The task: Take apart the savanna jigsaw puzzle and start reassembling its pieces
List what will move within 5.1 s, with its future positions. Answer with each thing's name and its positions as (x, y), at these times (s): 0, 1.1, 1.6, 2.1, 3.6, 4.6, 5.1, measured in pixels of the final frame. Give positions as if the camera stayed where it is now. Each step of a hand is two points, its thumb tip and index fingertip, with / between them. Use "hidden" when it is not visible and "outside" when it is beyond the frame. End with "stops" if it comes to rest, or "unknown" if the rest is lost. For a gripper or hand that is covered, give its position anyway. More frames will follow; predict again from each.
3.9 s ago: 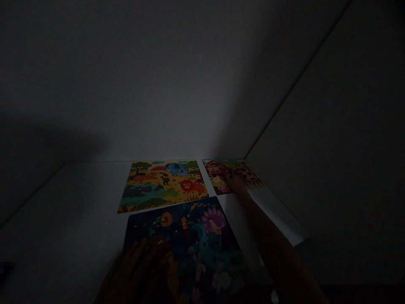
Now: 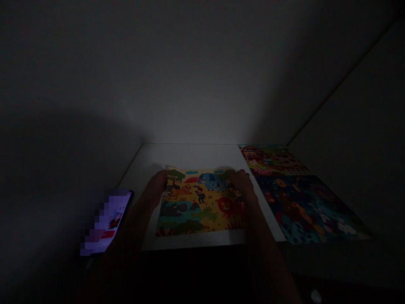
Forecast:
right hand: (229, 170)/(237, 174) (226, 159)/(225, 163) (230, 160)/(234, 152) (231, 162)/(234, 156) (216, 173)/(211, 163) (195, 186)/(200, 167) (197, 173)/(199, 168)

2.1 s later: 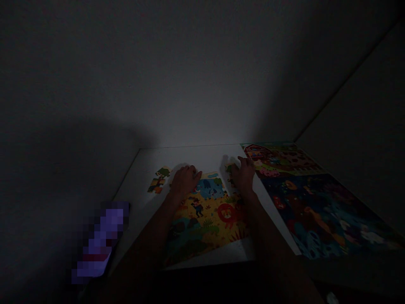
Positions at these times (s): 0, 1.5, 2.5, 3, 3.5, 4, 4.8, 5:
left hand: (200, 172)/(195, 174) (195, 174)/(189, 182) (182, 193)/(182, 186) (192, 193)/(189, 186) (196, 187)/(191, 185) (193, 179)/(186, 187) (192, 173)/(192, 178) (194, 178)/(195, 174)
right hand: (234, 164)/(237, 157) (218, 177)/(211, 166) (195, 193)/(200, 171) (197, 178)/(199, 173) (203, 181)/(200, 178) (211, 168)/(211, 163) (194, 182)/(194, 172) (198, 181)/(196, 175)

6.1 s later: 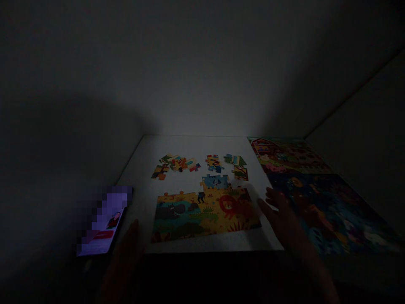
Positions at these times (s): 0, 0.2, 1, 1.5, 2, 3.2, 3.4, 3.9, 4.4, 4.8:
savanna jigsaw puzzle: (206, 209) (206, 209) (212, 206) (211, 208) (211, 207) (206, 211) (207, 212) (207, 212) (209, 213) (209, 223)
teal and green edge puzzle piece: (163, 210) (163, 210) (174, 203) (169, 205) (152, 189) stops
left hand: (139, 252)/(147, 227) (141, 236)/(146, 216) (172, 200)/(173, 190) (171, 194)/(172, 190) (186, 191)/(188, 184) (188, 176)/(186, 187) (183, 170)/(183, 180) (179, 171)/(177, 168) (211, 236)/(200, 208) (207, 247)/(204, 224)
right hand: (259, 198)/(262, 187) (256, 214)/(258, 204) (248, 192)/(252, 195) (255, 190)/(253, 198) (262, 195)/(259, 207) (226, 200)/(226, 203) (233, 200)/(233, 205) (243, 211)/(251, 200) (233, 209)/(232, 201) (245, 197)/(244, 196)

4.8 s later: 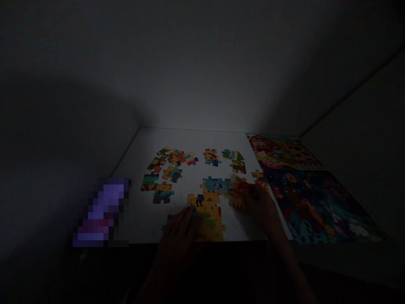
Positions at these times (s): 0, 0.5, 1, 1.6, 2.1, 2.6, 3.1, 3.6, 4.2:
savanna jigsaw puzzle: (206, 215) (206, 210) (213, 204) (216, 207) (218, 208) (217, 208) (216, 206) (215, 206) (205, 200)
left hand: (203, 238)/(201, 216) (187, 223)/(202, 215) (179, 198)/(188, 180) (205, 211)/(209, 198) (205, 209)/(210, 200) (205, 214)/(211, 197) (204, 212)/(215, 192) (208, 195)/(213, 187) (198, 194)/(204, 192)
right hand: (242, 190)/(241, 190) (213, 233)/(208, 215) (219, 225)/(213, 214) (225, 241)/(218, 226) (225, 242)/(220, 228) (223, 240)/(219, 225) (224, 240)/(220, 228) (223, 239)/(220, 226) (228, 244)/(220, 237)

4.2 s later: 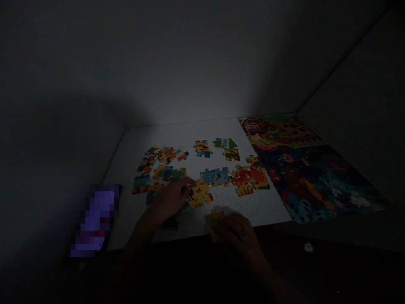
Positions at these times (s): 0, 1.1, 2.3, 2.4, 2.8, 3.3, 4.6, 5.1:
savanna jigsaw puzzle: (200, 194) (197, 183) (200, 178) (201, 178) (199, 176) (202, 177) (186, 167) (190, 157)
left hand: (190, 189)/(197, 186) (173, 186)/(179, 183) (216, 187)/(213, 176) (214, 185)/(213, 178) (192, 182)/(193, 172) (178, 175)/(176, 166) (194, 201)/(188, 180) (223, 189)/(226, 172)
right hand: (224, 235)/(216, 230) (216, 225)/(205, 217) (221, 180)/(216, 172) (222, 179)/(216, 172) (222, 180)/(217, 173) (218, 152)/(222, 143) (206, 163)/(215, 149) (223, 190)/(225, 171)

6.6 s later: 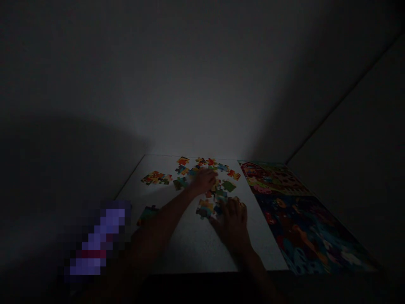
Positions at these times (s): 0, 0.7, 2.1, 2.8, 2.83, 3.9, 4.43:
savanna jigsaw puzzle: (204, 183) (195, 184) (197, 182) (199, 180) (198, 180) (188, 181) (188, 184)
left hand: (213, 182)/(217, 179) (195, 233)/(201, 217) (218, 207)/(215, 194) (174, 180)/(170, 173) (175, 184)/(171, 176) (205, 191)/(209, 184) (204, 223)/(208, 209)
right hand: (212, 216)/(223, 199) (194, 179)/(198, 171) (215, 178)/(213, 176) (215, 200)/(224, 189) (215, 198)/(224, 188) (222, 209)/(230, 197) (201, 180)/(204, 175)

